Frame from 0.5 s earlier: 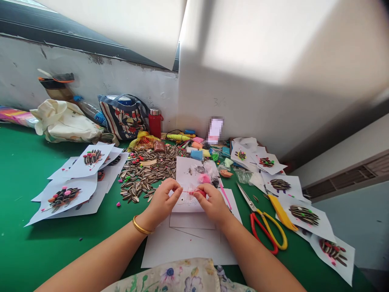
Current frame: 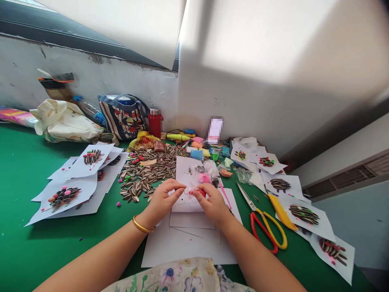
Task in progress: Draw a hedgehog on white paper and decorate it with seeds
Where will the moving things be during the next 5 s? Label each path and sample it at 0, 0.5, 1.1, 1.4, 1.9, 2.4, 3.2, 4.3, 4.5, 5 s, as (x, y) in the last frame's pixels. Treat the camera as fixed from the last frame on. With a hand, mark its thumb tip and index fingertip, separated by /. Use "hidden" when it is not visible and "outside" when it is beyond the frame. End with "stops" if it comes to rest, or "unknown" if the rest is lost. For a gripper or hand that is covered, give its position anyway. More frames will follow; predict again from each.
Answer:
red clay in clear plastic wrap: (199, 192) (199, 192) (200, 192) (200, 192) (200, 192) (209, 184) (217, 179) (221, 177) stops
left hand: (183, 189)/(187, 189) (188, 196)/(189, 192) (183, 188)/(180, 194) (184, 190)/(186, 191) (186, 192)/(184, 197) (183, 187)/(185, 188) (185, 189)/(182, 189) (183, 187)/(181, 188) (180, 183)/(180, 190) (181, 189)/(180, 190)
right hand: (196, 192)/(195, 194) (196, 191)/(196, 193) (196, 191)/(196, 193) (196, 192)/(196, 193) (196, 192)/(197, 193) (206, 183)/(206, 184) (214, 182)/(210, 173) (199, 193)/(193, 188) stops

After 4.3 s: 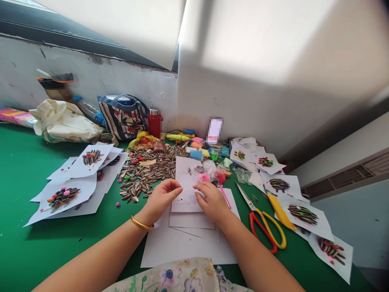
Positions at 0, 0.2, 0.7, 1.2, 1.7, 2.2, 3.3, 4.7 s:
left hand: (182, 187)/(180, 188) (180, 184)/(179, 190) (181, 189)/(179, 191) (182, 192)/(181, 196) (182, 192)/(180, 195) (181, 191)/(181, 191) (178, 187)/(180, 188) (175, 197)/(177, 198)

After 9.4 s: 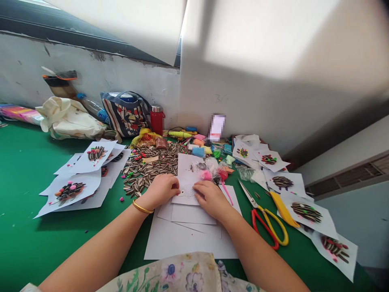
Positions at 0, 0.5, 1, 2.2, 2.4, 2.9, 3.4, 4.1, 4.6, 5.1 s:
left hand: (179, 191)/(177, 191) (178, 190)/(178, 190) (177, 189)/(178, 190) (173, 187)/(178, 192) (173, 188)/(178, 194) (173, 191)/(183, 193) (173, 193)/(184, 195) (169, 192)/(181, 195) (174, 190)/(175, 192) (173, 193)/(180, 197)

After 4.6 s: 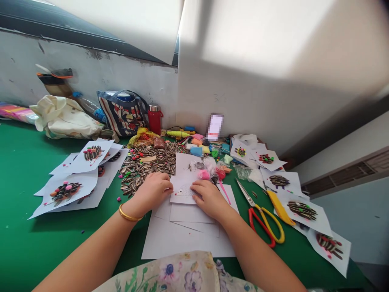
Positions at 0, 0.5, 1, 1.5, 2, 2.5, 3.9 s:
orange clay in clear plastic wrap: (227, 169) (227, 169) (227, 169) (227, 169) (227, 169) (234, 165) (194, 187)
left hand: (172, 189)/(172, 192) (171, 193)/(178, 197) (178, 193)/(180, 182) (180, 207)/(185, 179) (179, 207)/(185, 178) (179, 206)/(185, 179) (186, 187)/(184, 190)
right hand: (194, 196)/(189, 189) (194, 195)/(190, 188) (194, 195)/(189, 189) (210, 178)/(207, 173) (207, 181)/(205, 171) (235, 169)/(231, 160) (189, 197)/(192, 177)

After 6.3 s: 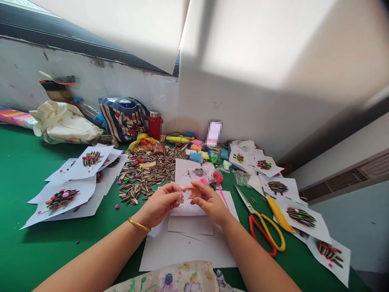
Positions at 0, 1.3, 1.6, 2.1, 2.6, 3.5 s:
left hand: (184, 194)/(181, 194) (189, 205)/(190, 198) (188, 203)/(189, 199) (188, 203)/(190, 201) (187, 201)/(188, 194) (187, 198)/(190, 197)
right hand: (194, 200)/(191, 184) (190, 200)/(191, 197) (189, 205)/(187, 188) (189, 203)/(188, 190) (194, 196)/(192, 183) (193, 199)/(192, 191)

